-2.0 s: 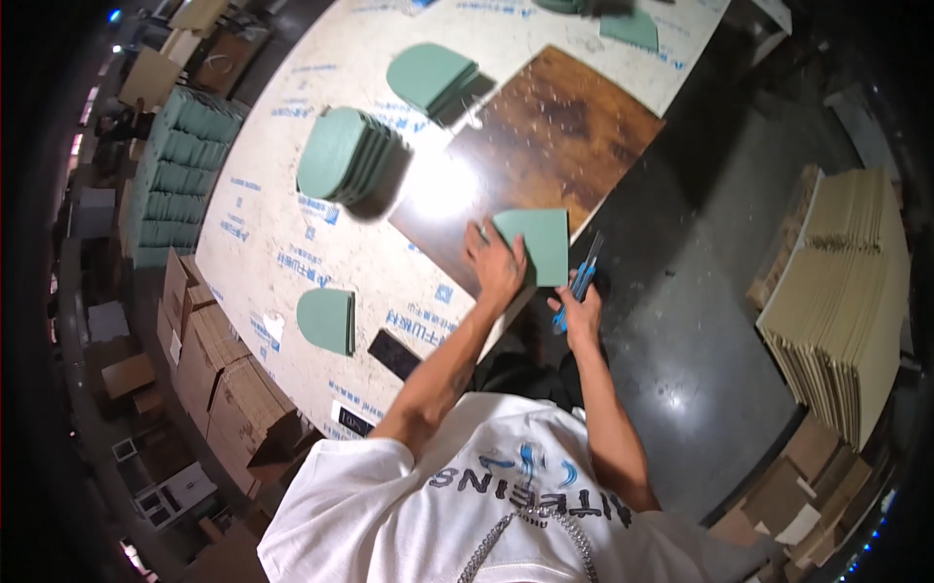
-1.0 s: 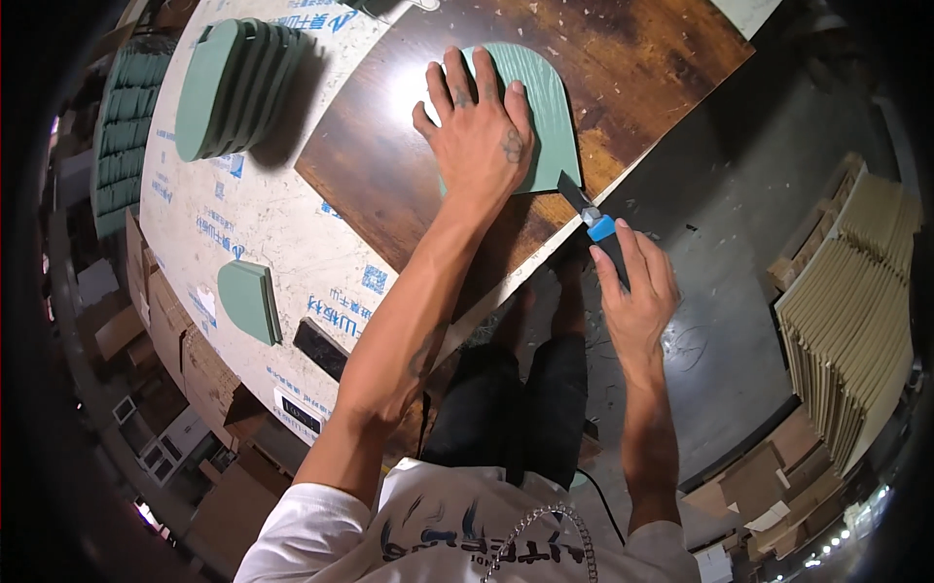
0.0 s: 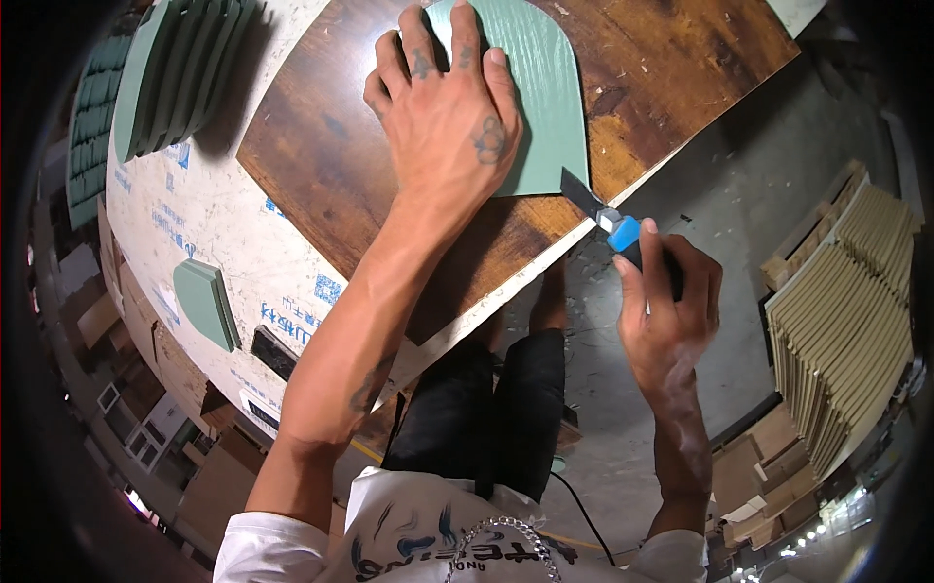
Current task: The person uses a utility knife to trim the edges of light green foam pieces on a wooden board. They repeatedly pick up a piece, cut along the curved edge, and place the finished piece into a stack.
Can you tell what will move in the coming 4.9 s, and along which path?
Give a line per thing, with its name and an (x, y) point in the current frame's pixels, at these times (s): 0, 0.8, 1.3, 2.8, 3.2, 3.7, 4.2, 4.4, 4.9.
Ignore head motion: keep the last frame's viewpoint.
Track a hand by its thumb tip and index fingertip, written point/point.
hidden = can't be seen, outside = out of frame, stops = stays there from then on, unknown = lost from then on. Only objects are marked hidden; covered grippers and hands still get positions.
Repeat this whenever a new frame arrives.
light green arch-shaped piece: (525, 99) (510, 102) (524, 106) (511, 90) (511, 89) (526, 100) (512, 85) (510, 74) (516, 78)
blue and black utility knife: (628, 238) (602, 89) (637, 114) (663, 96) (629, 56) (673, 95) (630, 52) (623, 43) outside
left hand: (496, 63)/(457, 15) (491, 63)/(461, 16) (489, 56)/(435, 22) (480, 79)/(422, 45) (487, 87)/(430, 47) (529, 49)/outside (489, 70)/(432, 51) (485, 60)/(435, 35) (469, 51)/(429, 36)
right hand: (616, 262)/(642, 223) (607, 121)/(620, 75) (636, 145)/(653, 101) (669, 119)/(665, 68) (643, 80)/(628, 30) (686, 117)/(673, 68) (645, 80)/(628, 31) (646, 70)/(626, 22) (559, 4)/outside

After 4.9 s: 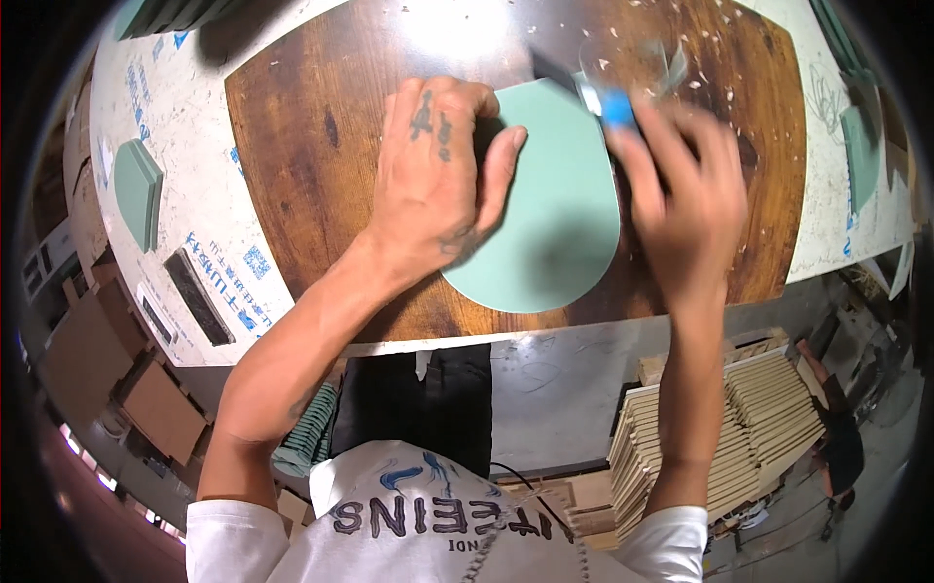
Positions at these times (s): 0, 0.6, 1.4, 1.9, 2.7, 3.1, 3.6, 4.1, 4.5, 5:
light green arch-shaped piece: (533, 197) (521, 246) (518, 209) (512, 152) (523, 152) (532, 169) (523, 163) (534, 168) (536, 163) (532, 170)
blue and black utility knife: (616, 108) (531, 307) (486, 348) (460, 346) (536, 291) (541, 336) (600, 227) (595, 260) (639, 179) (616, 271)
left hand: (513, 131)/(490, 99) (517, 212)/(559, 153) (539, 295)/(611, 218) (536, 203)/(589, 120) (540, 114)/(513, 31) (548, 125)/(542, 48) (524, 119)/(530, 54) (526, 120)/(507, 43) (524, 123)/(522, 48) (537, 132)/(503, 63)
right hand: (628, 142)/(644, 101) (511, 300)/(505, 309) (511, 345)/(500, 331) (487, 350)/(470, 328) (523, 313)/(560, 308) (520, 348)/(555, 345) (571, 260)/(610, 248) (578, 284)/(616, 266) (620, 218)/(658, 183) (597, 295)/(635, 273)

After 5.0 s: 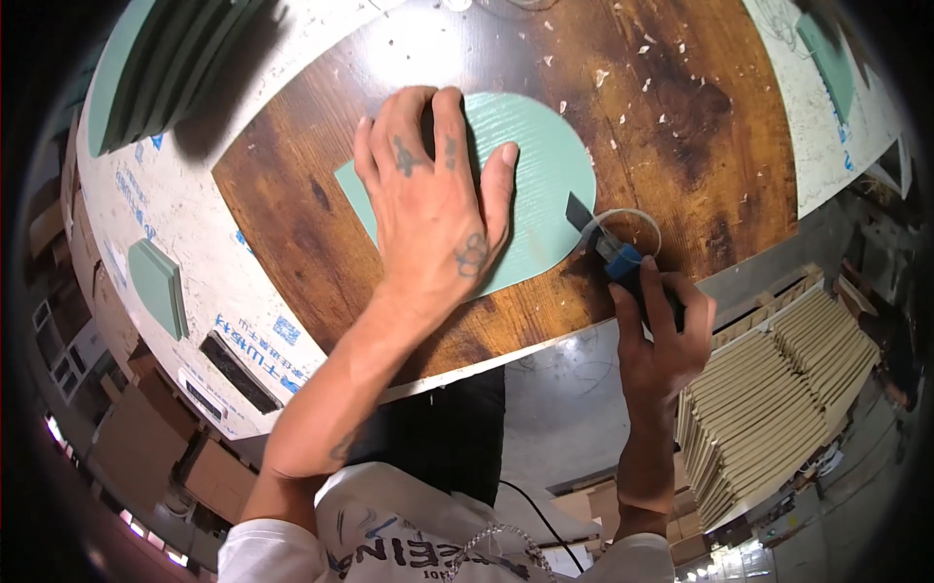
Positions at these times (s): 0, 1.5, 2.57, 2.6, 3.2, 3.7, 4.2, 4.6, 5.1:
light green arch-shaped piece: (514, 189) (494, 190) (490, 190) (492, 190) (541, 394) hidden hidden hidden outside
blue and black utility knife: (623, 262) (631, 255) (607, 346) (603, 346) (692, 386) hidden hidden hidden outside
left hand: (508, 152)/(456, 97) (466, 131)/(406, 103) (456, 144)/(442, 92) (456, 152)/(437, 99) (431, 370)/(395, 256) unknown
right hand: (611, 290)/(641, 259) (631, 284)/(651, 255) (592, 334)/(591, 331) (583, 335)/(580, 330) (645, 395)/(641, 380) unknown

